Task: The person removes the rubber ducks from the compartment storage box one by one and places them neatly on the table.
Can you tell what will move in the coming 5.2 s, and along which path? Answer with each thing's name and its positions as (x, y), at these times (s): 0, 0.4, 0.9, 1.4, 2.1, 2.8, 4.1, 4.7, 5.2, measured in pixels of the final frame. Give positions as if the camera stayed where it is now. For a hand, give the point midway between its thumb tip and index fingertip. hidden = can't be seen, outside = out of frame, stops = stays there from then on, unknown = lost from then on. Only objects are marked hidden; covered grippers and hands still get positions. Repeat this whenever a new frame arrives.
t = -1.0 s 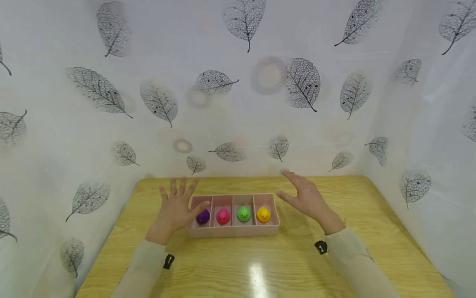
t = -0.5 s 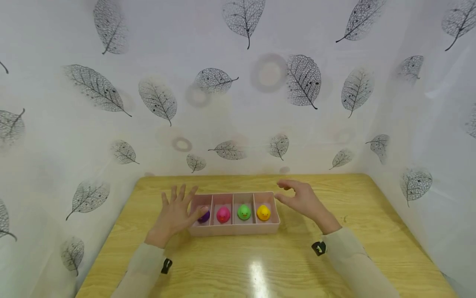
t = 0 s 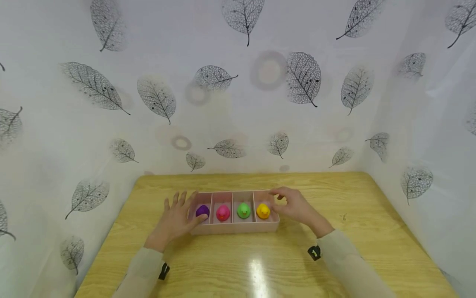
yellow rubber duck: (263, 211) (263, 211) (262, 210) (263, 211) (263, 210) (264, 205) (281, 196) (290, 194) (294, 197)
right hand: (270, 200) (265, 205) (261, 209) (263, 213) (264, 213) (261, 205) (280, 196) (288, 195) (294, 197)

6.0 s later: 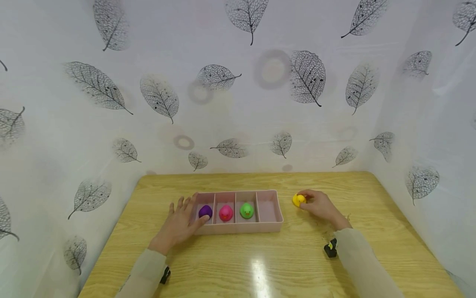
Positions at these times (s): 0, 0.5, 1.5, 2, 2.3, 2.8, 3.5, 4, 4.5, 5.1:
right hand: (298, 200) (298, 201) (273, 193) (261, 200) (256, 203) (250, 207) (247, 212) (245, 211) (245, 212) (244, 205)

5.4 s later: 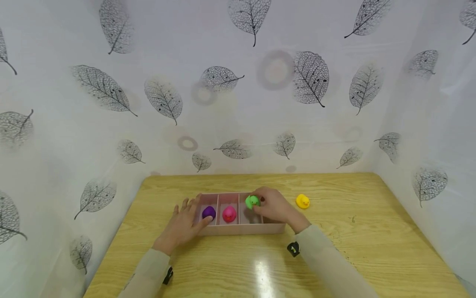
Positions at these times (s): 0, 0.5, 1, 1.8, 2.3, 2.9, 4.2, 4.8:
green rubber duck: (252, 202) (254, 199) (258, 196) (275, 193) (288, 193) (305, 192) (321, 196) (320, 198)
right hand: (250, 204) (253, 201) (257, 199) (273, 194) (286, 193) (304, 192) (321, 196) (320, 198)

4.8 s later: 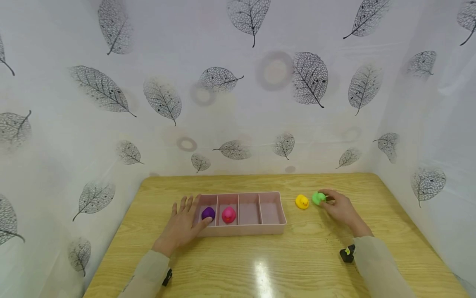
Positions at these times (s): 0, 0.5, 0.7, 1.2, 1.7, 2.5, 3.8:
right hand: (320, 198) (319, 200) (319, 200) (319, 201) (318, 197) (290, 188) (244, 201)

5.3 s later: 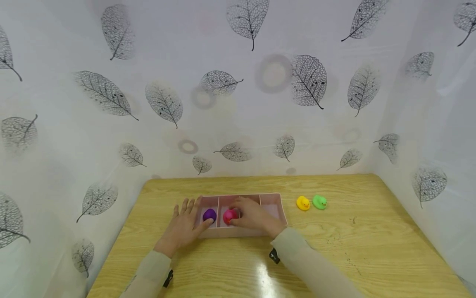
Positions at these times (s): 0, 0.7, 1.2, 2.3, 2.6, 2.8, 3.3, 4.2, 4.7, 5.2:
pink rubber duck: (230, 217) (230, 216) (229, 215) (230, 213) (231, 210) (232, 208) (232, 204) (249, 195) (258, 194) (273, 190)
right hand: (229, 216) (228, 217) (226, 217) (226, 215) (227, 216) (227, 213) (229, 207) (244, 199) (254, 197) (270, 192)

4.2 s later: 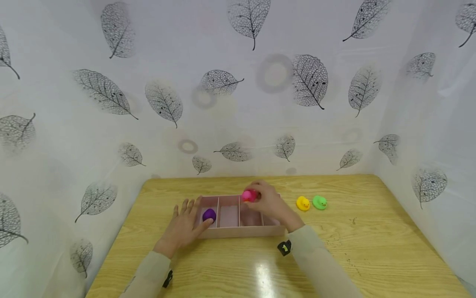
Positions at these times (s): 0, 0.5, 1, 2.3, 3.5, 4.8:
pink rubber duck: (249, 195) (258, 194) (274, 190) (304, 187) (331, 192) (334, 201)
right hand: (245, 199) (254, 197) (270, 192) (304, 187) (332, 191) (336, 201)

